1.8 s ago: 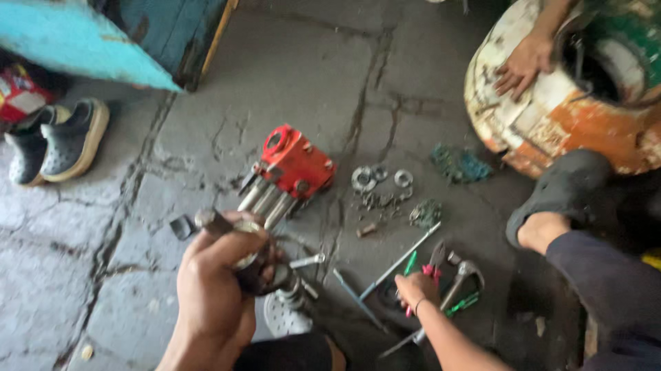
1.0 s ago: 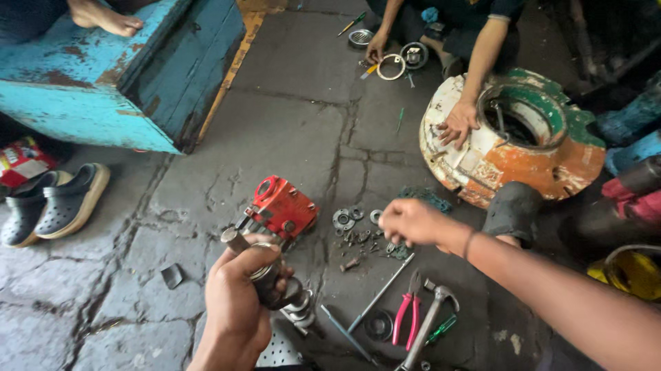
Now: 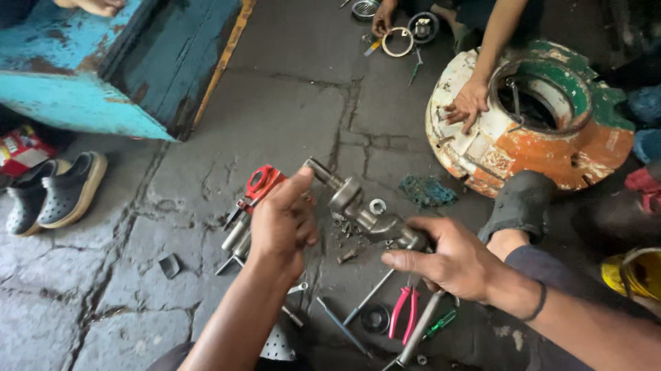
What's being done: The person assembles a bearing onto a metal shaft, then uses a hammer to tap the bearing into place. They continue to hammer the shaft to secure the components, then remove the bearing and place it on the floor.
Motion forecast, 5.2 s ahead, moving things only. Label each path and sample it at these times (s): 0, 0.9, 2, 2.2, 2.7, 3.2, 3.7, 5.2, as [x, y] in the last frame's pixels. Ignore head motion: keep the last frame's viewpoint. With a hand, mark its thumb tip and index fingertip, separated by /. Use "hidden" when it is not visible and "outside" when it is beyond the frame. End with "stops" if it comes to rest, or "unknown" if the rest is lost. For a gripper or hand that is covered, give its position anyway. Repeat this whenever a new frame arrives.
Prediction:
metal crankshaft with bearing: [377, 222] [305, 271] [311, 261] [313, 259] [328, 248] [340, 226] [319, 203] [309, 191]
long green-handled screwdriver: [436, 328] [436, 328] [427, 181] [414, 134] [340, 118] stops
left hand: [298, 170]/[299, 194] [290, 233]/[291, 229] [298, 225]/[302, 222] [300, 224]/[305, 223] [305, 219]/[319, 221] [324, 215]/[337, 191] [331, 208]/[337, 195] [295, 180]/[294, 136]
right hand: [382, 252]/[395, 253] [424, 296]/[431, 302] [468, 186]/[461, 192] [455, 167]/[439, 176] [350, 291]/[343, 274] [379, 265]/[374, 245] [359, 239]/[369, 204] [407, 207]/[397, 193]

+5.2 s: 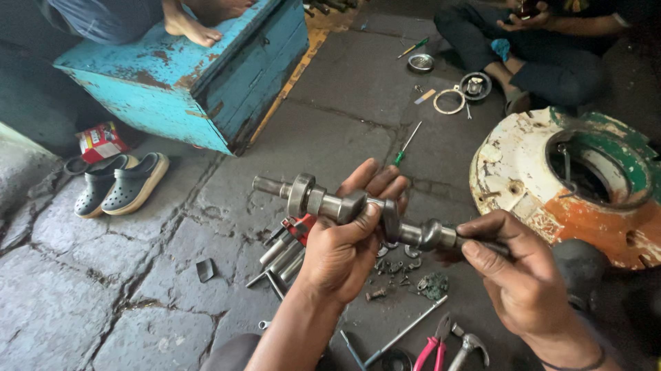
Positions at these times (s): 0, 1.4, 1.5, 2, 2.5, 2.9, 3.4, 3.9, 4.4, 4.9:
metal crankshaft with bearing: [380, 216] [384, 227] [385, 228] [367, 230] [377, 247] [367, 255] [375, 272] [391, 269] [406, 281] [402, 279]
left hand: [377, 205]/[374, 164] [377, 205]/[386, 214] [372, 204]/[384, 211] [348, 196]/[359, 206] [337, 194]/[347, 211] [312, 199]/[345, 216] [365, 202]/[389, 238] [349, 203]/[401, 237] [398, 219]/[429, 264] [377, 209]/[420, 257]
right hand: [473, 247]/[463, 233] [424, 263]/[423, 243] [423, 264]/[422, 245] [411, 275]/[407, 250] [412, 254]/[399, 278] [424, 235]/[398, 251] [459, 211]/[421, 204] [576, 191]/[525, 218] [517, 201]/[432, 197] [560, 200]/[515, 231]

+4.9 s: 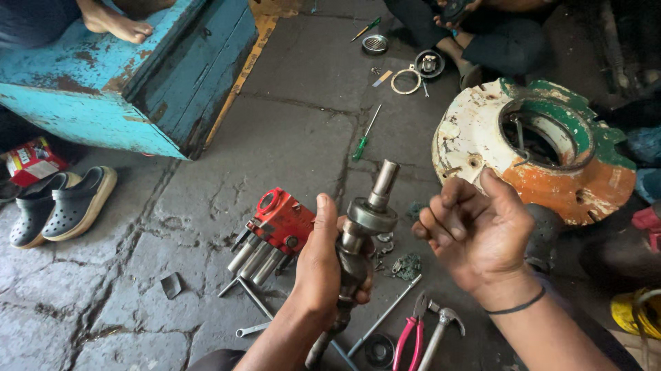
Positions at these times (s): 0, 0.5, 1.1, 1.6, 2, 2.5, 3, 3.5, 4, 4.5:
metal crankshaft with bearing: [351, 266] [359, 262] [371, 271] [366, 270] [370, 249] [347, 241] [401, 269] [325, 234] [386, 253] [340, 235]
left hand: [319, 198]/[369, 241] [332, 205]/[381, 238] [361, 221]/[393, 247] [366, 227]/[385, 235] [381, 275]/[386, 242] [373, 249]/[368, 232] [425, 288]/[418, 262] [348, 228]/[341, 221] [407, 274]/[403, 254] [364, 237]/[359, 226]
right hand: [492, 167]/[453, 203] [428, 231]/[375, 191] [410, 201]/[390, 195] [408, 215]/[389, 187] [404, 258]/[392, 217] [490, 176]/[455, 233] [464, 156]/[403, 177] [477, 154]/[444, 184] [454, 154]/[418, 178] [455, 188]/[378, 198]

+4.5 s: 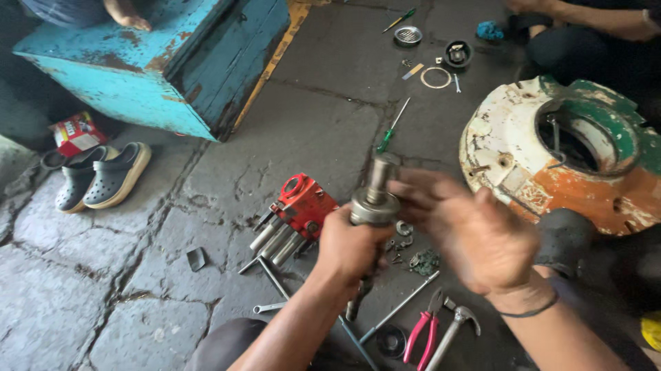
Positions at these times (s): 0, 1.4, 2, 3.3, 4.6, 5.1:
metal crankshaft with bearing: [370, 225] [378, 219] [385, 221] [396, 222] [397, 223] [401, 224]
left hand: [394, 229]/[389, 217] [399, 229]/[393, 216] [405, 228]/[398, 220] [415, 239]/[411, 223] stops
right hand: [503, 182]/[419, 188] [507, 164]/[451, 183] [503, 160]/[408, 164] [472, 161]/[440, 177] [467, 156]/[437, 173] [487, 156]/[460, 180]

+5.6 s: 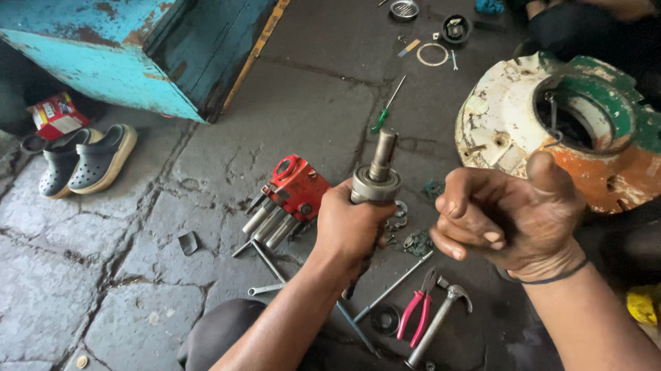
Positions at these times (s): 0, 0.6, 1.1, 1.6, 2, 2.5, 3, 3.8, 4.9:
metal crankshaft with bearing: [372, 201] [417, 238] [367, 211] [403, 221] [363, 210] [369, 205] [416, 227] [325, 217] [373, 214]
steel claw hammer: [443, 312] [443, 312] [443, 312] [443, 312] [443, 312] [443, 312] [443, 312] [443, 312] [545, 200]
left hand: [395, 204]/[389, 194] [429, 271]/[427, 258] [385, 211]/[379, 203] [420, 243]/[415, 232] [384, 209]/[378, 204] [390, 211]/[383, 202] [429, 251]/[423, 239] [350, 229]/[343, 211] [398, 227]/[380, 214]
right hand: [553, 151]/[461, 211] [470, 133]/[428, 155] [520, 123]/[455, 147] [470, 129]/[431, 154] [509, 145]/[404, 148] [482, 140]/[445, 161] [497, 135]/[414, 149] [438, 295]/[443, 307] [511, 218]/[505, 181]

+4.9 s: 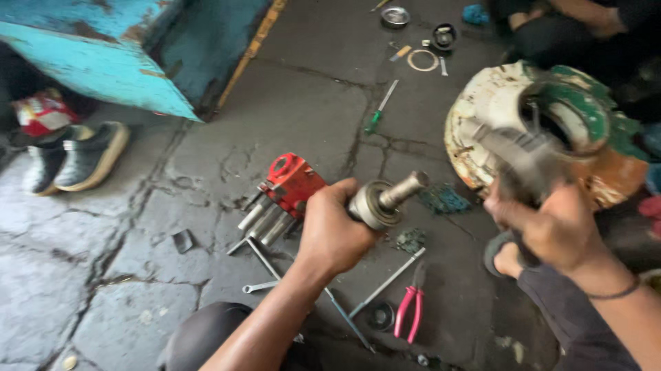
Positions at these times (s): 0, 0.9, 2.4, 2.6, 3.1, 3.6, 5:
metal crankshaft with bearing: [368, 208] [362, 193] [363, 215] [362, 213] [372, 202] [361, 194] [348, 196]
steel claw hammer: [527, 191] outside [466, 208] [518, 173] [516, 185] [498, 207] [462, 206]
left hand: [392, 220]/[374, 208] [380, 209]/[370, 192] [379, 227]/[362, 208] [384, 220]/[366, 209] [387, 217]/[366, 204] [375, 203]/[356, 194] [368, 200]/[346, 196]
right hand: [497, 210]/[490, 174] [615, 83]/[611, 105] [447, 218]/[446, 218] [490, 188]/[483, 192] [501, 174]/[492, 170] [465, 215]/[459, 219] [461, 198]/[437, 218]

